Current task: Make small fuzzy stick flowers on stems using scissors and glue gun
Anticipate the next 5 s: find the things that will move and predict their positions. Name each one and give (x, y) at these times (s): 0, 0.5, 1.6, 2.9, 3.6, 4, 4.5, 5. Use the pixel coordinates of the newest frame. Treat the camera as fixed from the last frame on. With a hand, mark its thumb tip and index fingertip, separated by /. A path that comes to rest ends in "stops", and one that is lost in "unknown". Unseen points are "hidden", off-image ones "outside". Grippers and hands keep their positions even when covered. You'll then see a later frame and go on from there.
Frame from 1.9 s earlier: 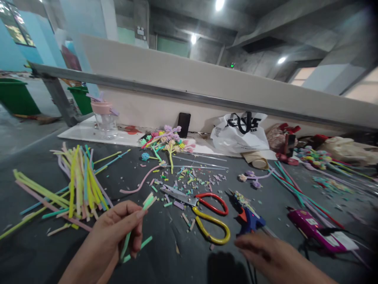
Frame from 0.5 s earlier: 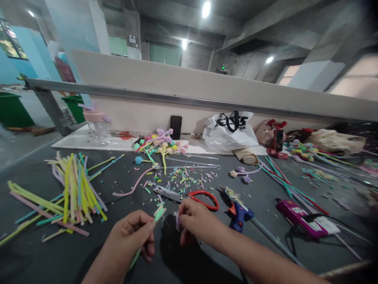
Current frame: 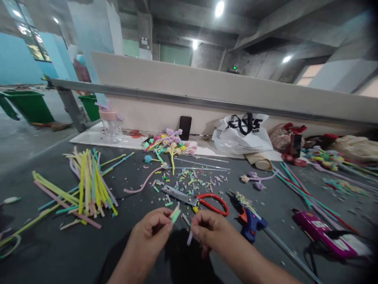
green fuzzy stem with flower bud: (174, 219) (176, 222) (174, 224) (173, 223) (173, 227) (173, 226) (171, 231) (173, 231)
short lilac fuzzy piece: (190, 237) (179, 217) (174, 218) (174, 217) (173, 221) (173, 222) (171, 225) (172, 224)
left hand: (173, 223)/(173, 231) (170, 230)/(174, 237) (168, 230)/(173, 236) (167, 231)/(173, 234) (173, 230)/(176, 233) (173, 224)/(173, 239) (174, 228)/(170, 245) (171, 230)/(172, 240)
right hand: (190, 228)/(193, 230) (184, 211)/(187, 216) (183, 213)/(185, 216) (182, 213)/(182, 214) (182, 216)/(183, 216) (180, 218)/(180, 219) stops

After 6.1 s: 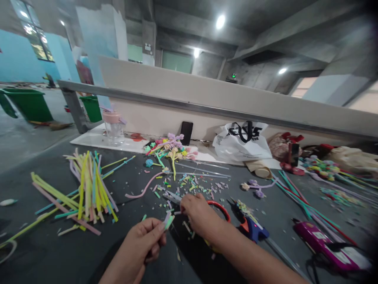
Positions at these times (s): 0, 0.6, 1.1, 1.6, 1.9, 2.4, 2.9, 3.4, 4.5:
green fuzzy stem with flower bud: (168, 224) (189, 224) (187, 226) (185, 225) (184, 227) (183, 229) (183, 232) (184, 236) (184, 237)
short lilac fuzzy piece: (168, 216) (189, 217) hidden hidden hidden hidden hidden hidden hidden
short lilac fuzzy piece: hidden hidden (190, 220) (189, 224) (188, 226) (186, 229) (187, 229) hidden hidden
left hand: (168, 221)/(162, 239) (190, 223)/(184, 236) (191, 228)/(182, 236) (189, 233)/(182, 236) (188, 234)/(182, 238) (187, 234)/(181, 242) (187, 239)/(182, 246) (184, 242)/(184, 251) (185, 242)/(183, 252)
right hand: (189, 211)/(184, 214) (206, 238)/(197, 239) (195, 220)/(193, 223) (196, 223)/(195, 226) (195, 224)/(194, 227) (193, 227)/(192, 231) (192, 231)/(187, 228) (190, 236)/(188, 225) (189, 238)/(188, 233)

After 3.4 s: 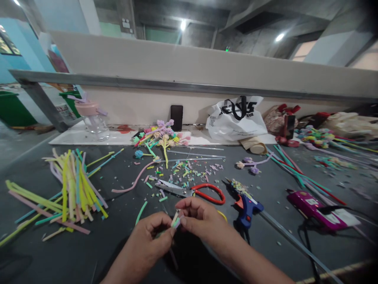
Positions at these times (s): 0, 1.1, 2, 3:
green fuzzy stem with flower bud: (175, 223) (175, 224) (193, 195) (157, 175)
left hand: (175, 229)/(176, 238) (176, 228)/(175, 238) (195, 200)/(190, 209) (160, 184)/(156, 182)
right hand: (180, 223)/(178, 212) (180, 224)/(179, 219) (201, 205)/(198, 193) (262, 227)/(263, 222)

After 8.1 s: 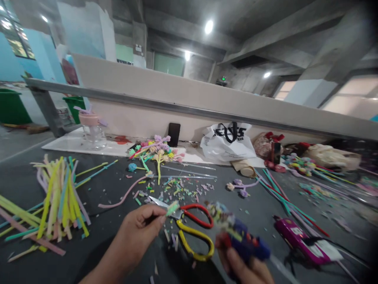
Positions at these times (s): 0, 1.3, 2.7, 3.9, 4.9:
green fuzzy stem with flower bud: (170, 211) (150, 190) (175, 217) (168, 209) (175, 220)
short lilac fuzzy piece: (176, 242) hidden (186, 225) (182, 224) (178, 222)
left hand: (166, 215)/(168, 219) (148, 199)/(145, 196) (173, 223)/(172, 225) (164, 215)/(164, 220) (167, 224)/(171, 229)

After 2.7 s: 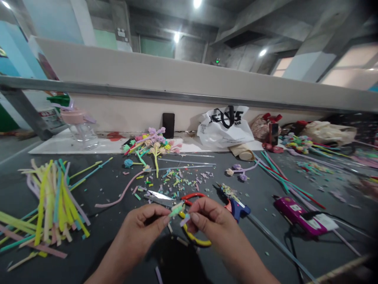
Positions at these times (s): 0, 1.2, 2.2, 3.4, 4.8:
green fuzzy stem with flower bud: (175, 211) (167, 203) (175, 214) stops
short lilac fuzzy piece: (185, 220) (182, 218) (177, 217) stops
left hand: (173, 218)/(173, 219) (163, 210)/(164, 215) (168, 219)/(172, 223) (171, 216)/(171, 222) (169, 214)/(170, 223)
right hand: (189, 213)/(192, 216) (185, 215)/(189, 220) (183, 211)/(183, 213) (184, 215)/(185, 215) (181, 215)/(182, 216)

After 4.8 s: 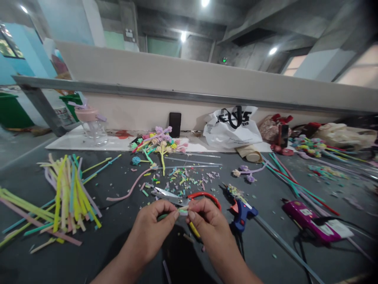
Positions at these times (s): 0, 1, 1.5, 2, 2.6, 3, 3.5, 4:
green fuzzy stem with flower bud: (182, 211) (168, 180) (162, 191) (163, 191) (165, 193) (164, 197) (162, 200) (164, 196)
left hand: (177, 211)/(177, 220) (159, 188)/(166, 188) (151, 200)/(163, 195) (154, 201)/(166, 192) (155, 202)/(164, 193) (158, 203)/(167, 196) (157, 204)/(166, 197) (159, 201)/(167, 198)
right hand: (188, 212)/(190, 214) (176, 187)/(179, 179) (170, 190)/(172, 190) (169, 190)/(171, 192) (171, 192)/(173, 186) (170, 199)/(170, 194) (171, 199)/(167, 199) (171, 195)/(168, 199)

